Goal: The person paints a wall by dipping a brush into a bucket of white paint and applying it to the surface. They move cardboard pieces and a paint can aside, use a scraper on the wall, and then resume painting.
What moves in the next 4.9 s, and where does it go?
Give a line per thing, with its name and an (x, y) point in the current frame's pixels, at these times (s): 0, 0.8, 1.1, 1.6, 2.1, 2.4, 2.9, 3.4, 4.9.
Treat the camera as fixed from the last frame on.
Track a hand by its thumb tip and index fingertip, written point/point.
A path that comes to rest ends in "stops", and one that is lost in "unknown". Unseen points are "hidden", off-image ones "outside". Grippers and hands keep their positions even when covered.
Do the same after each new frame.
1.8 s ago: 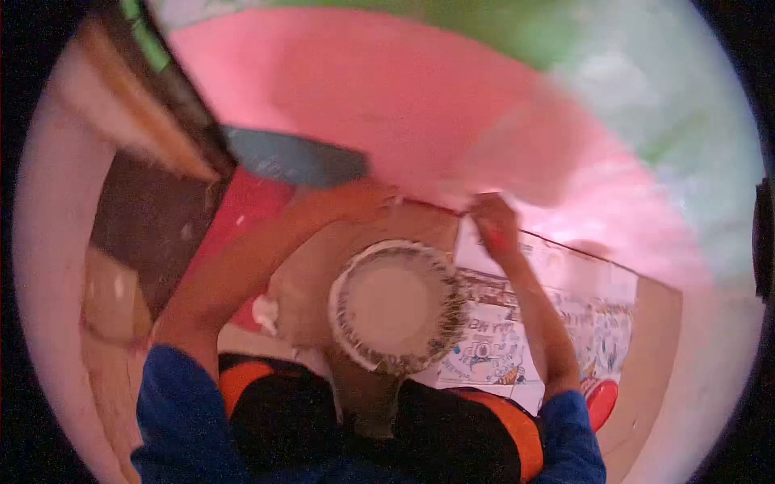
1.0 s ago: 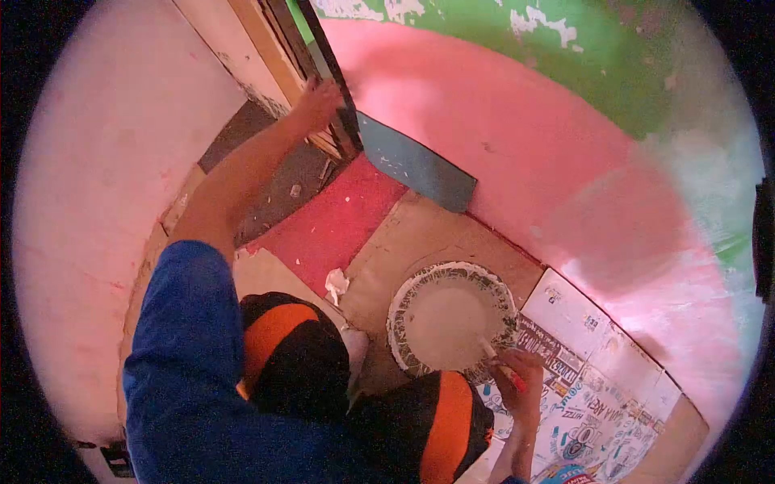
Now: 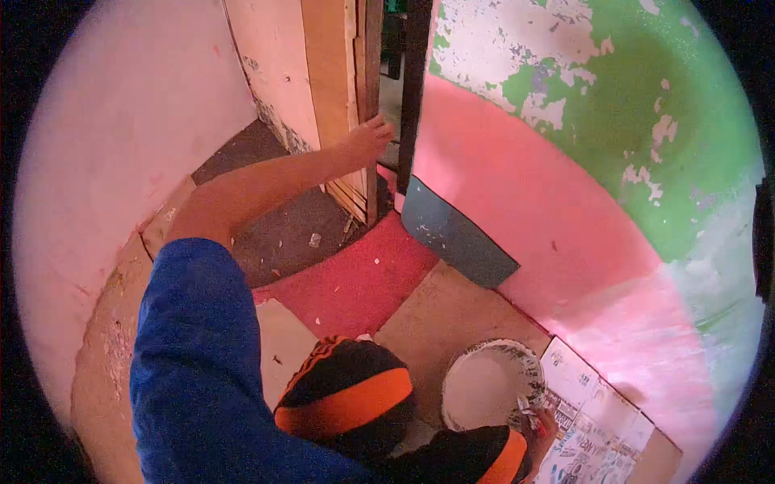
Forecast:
paintbrush with red-tipped handle: (530, 415) (535, 415) (534, 411) (536, 407) (528, 398) (527, 398) (523, 396) (532, 408) (516, 400)
blue-grey board with white back: (455, 236) (460, 243) (431, 253) (286, 236) (248, 282) (251, 287) (242, 247) (193, 281) (255, 345)
left hand: (371, 153)/(378, 143) (442, 232)/(450, 208) (416, 252)/(426, 246) (261, 241)/(265, 231) (232, 306)/(234, 297) (234, 316)/(239, 304) (221, 249)/(222, 240) (174, 292)/(177, 288) (375, 331)/(371, 330)
right hand: (522, 420)/(530, 411) (527, 414)/(532, 411) (522, 412)/(527, 407) (521, 408)/(527, 403) (520, 397)/(526, 392) unknown

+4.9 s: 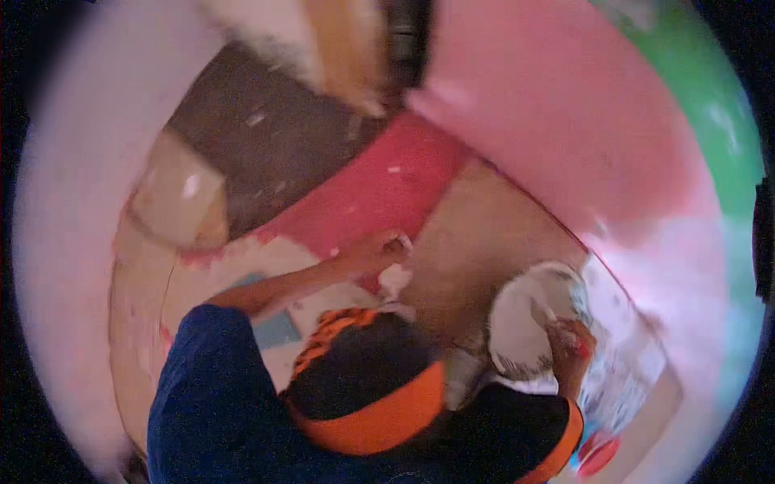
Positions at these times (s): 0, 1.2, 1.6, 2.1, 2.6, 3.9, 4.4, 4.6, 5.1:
paintbrush with red-tipped handle: (567, 334) (605, 329) (600, 353) (564, 320) (555, 326) outside outside outside outside
open bucket of white paint: (538, 322) (538, 322) (538, 322) (538, 322) (513, 292) outside outside outside (520, 483)
flattened white printed cardboard: (612, 357) (612, 357) (612, 357) (612, 357) (612, 357) (612, 357) (612, 357) (612, 357) (582, 395)
left hand: (406, 260)/(400, 256) (527, 226)/(525, 193) (553, 358)/(570, 339) (489, 241)/(491, 201) (473, 242)/(477, 227) (545, 478)/(551, 467) (544, 362)/(541, 349) (547, 362)/(544, 354) (545, 342)/(537, 338)
right hand: (550, 329)/(555, 328) (611, 337)/(610, 330) (601, 364)/(601, 356) (563, 324)/(568, 319) (546, 318)/(545, 314) outside outside outside outside

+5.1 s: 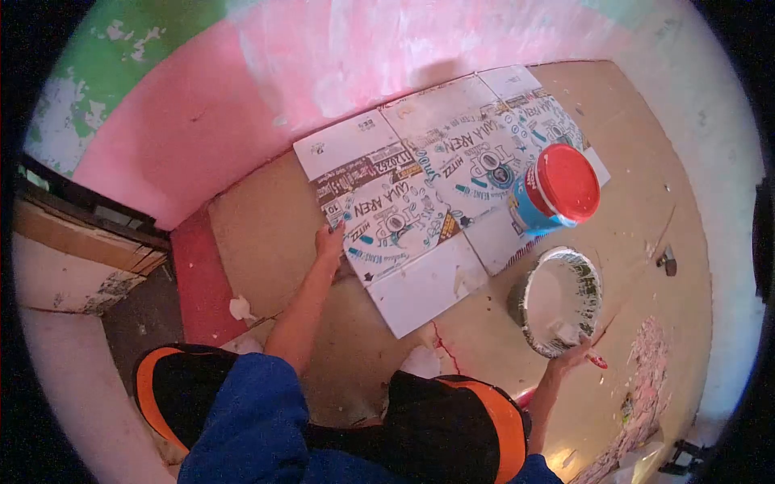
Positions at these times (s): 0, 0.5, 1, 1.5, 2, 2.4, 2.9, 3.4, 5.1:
paintbrush with red-tipped handle: (579, 346) (639, 257) (659, 240) (669, 230) (670, 231) (674, 232) (669, 239) (666, 236) (535, 95)
open bucket of white paint: (561, 302) (619, 229) (640, 217) (649, 209) (649, 209) (654, 209) (649, 214) (657, 212) (493, 109)
flattened white printed cardboard: (442, 188) (459, 176) (448, 186) (466, 168) stops
blue paint can with red lid: (556, 192) (563, 192) (514, 239) (549, 213) (571, 187) (593, 104) (608, 115) stops
left hand: (343, 223)/(342, 229) (346, 228)/(338, 234) (343, 239)/(334, 247) (504, 153)/(490, 149) (591, 145)/(579, 137) (597, 95)/(588, 97) (611, 117)/(596, 120) (654, 176)/(643, 182) (447, 114)/(458, 124)
right hand: (588, 337)/(582, 330) (642, 248)/(636, 246) (662, 234)/(656, 232) (673, 224)/(668, 226) (676, 228)/(668, 228) (680, 227)/(673, 227) (675, 236)/(667, 236) (673, 228)/(668, 228) (548, 88)/(542, 89)

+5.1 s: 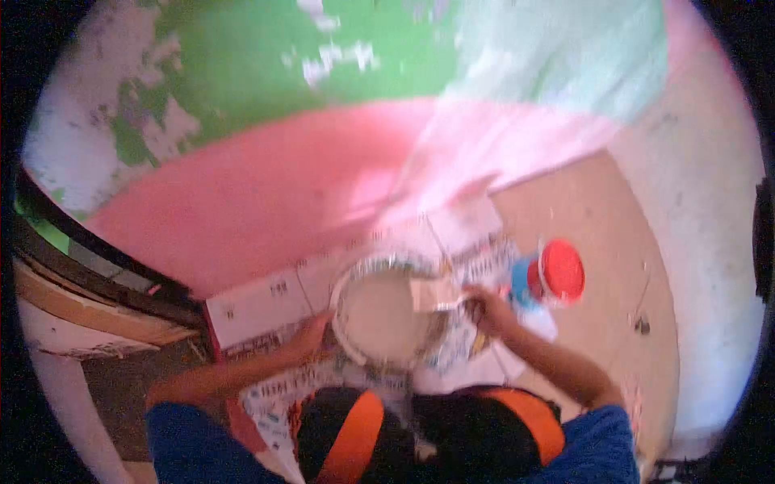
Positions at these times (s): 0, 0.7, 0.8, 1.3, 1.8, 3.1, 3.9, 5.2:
paintbrush with red-tipped handle: (451, 296) hidden outside hidden hidden outside (408, 313) (438, 273)
left hand: (332, 312)/(346, 321) outside outside outside outside unknown

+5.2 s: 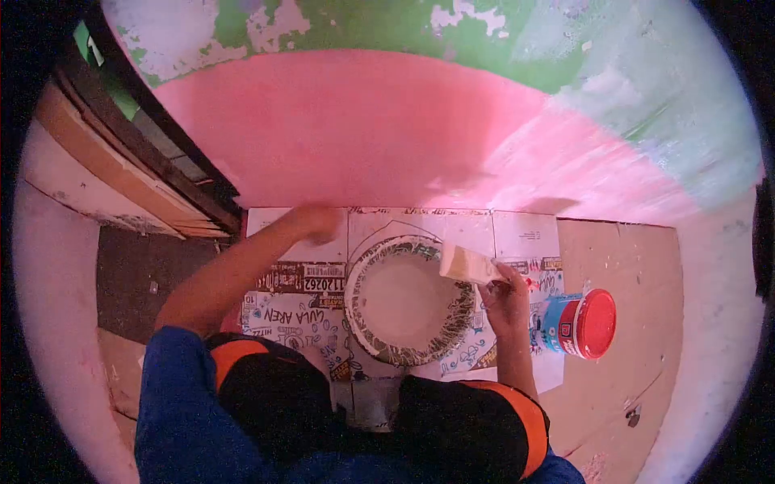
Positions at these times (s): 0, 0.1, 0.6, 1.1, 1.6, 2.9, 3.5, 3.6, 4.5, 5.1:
paintbrush with red-tipped handle: (487, 271) (502, 270) (601, 151) (625, 137) (659, 129) (417, 307) (522, 267) (524, 256) (502, 231) (539, 220)
left hand: (332, 221)/(328, 219) (275, 245)/(272, 240) (342, 228)/(339, 222) (362, 210)/(351, 203) (418, 196)/(411, 189) (312, 236)/(297, 235) (449, 236)/(448, 221) (462, 250)/(464, 228) (455, 257)/(467, 229) (452, 255)/(466, 230)
right hand: (505, 269)/(498, 265) (522, 266)/(514, 260) (564, 139)/(565, 126) (572, 145)/(571, 143) (586, 131)/(586, 125) (423, 310)/(417, 302) (533, 273)/(528, 267) (534, 262)/(530, 257) (508, 230)/(509, 230) (539, 220)/(541, 219)

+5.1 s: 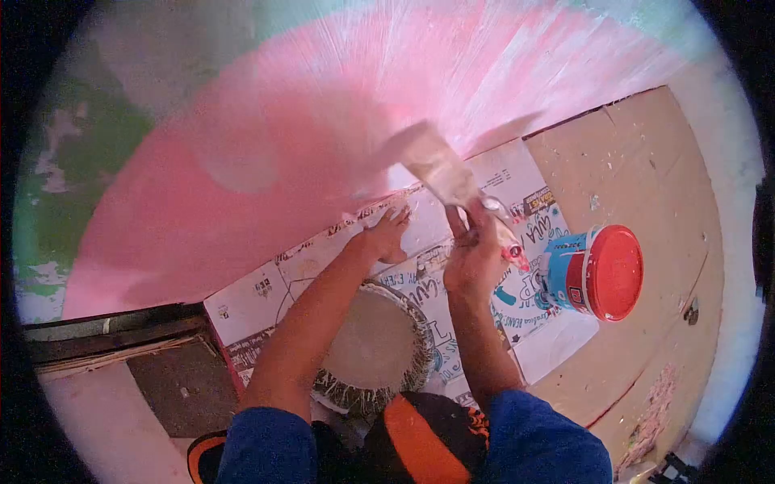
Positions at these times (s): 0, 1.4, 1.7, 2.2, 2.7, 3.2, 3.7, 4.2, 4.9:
paintbrush with red-tipped handle: (466, 200) (354, 358) (354, 360) (454, 326) (390, 232) (391, 243) (364, 216) (395, 194) (358, 157)
left hand: (400, 257)/(408, 216) (269, 278)/(281, 271) (283, 285)/(284, 265) (320, 278)/(328, 257) (326, 279)/(343, 250) (321, 282)/(341, 251) (335, 282)/(344, 251) (327, 279)/(343, 250) (326, 278)/(344, 252)
right hand: (465, 203)/(472, 195) (357, 364)/(349, 356) (360, 366)/(355, 359) (463, 328)/(465, 315) (394, 223)/(392, 222) (397, 230)/(395, 222) (351, 202)/(358, 196) (391, 176)/(391, 172) (425, 226)/(390, 172)

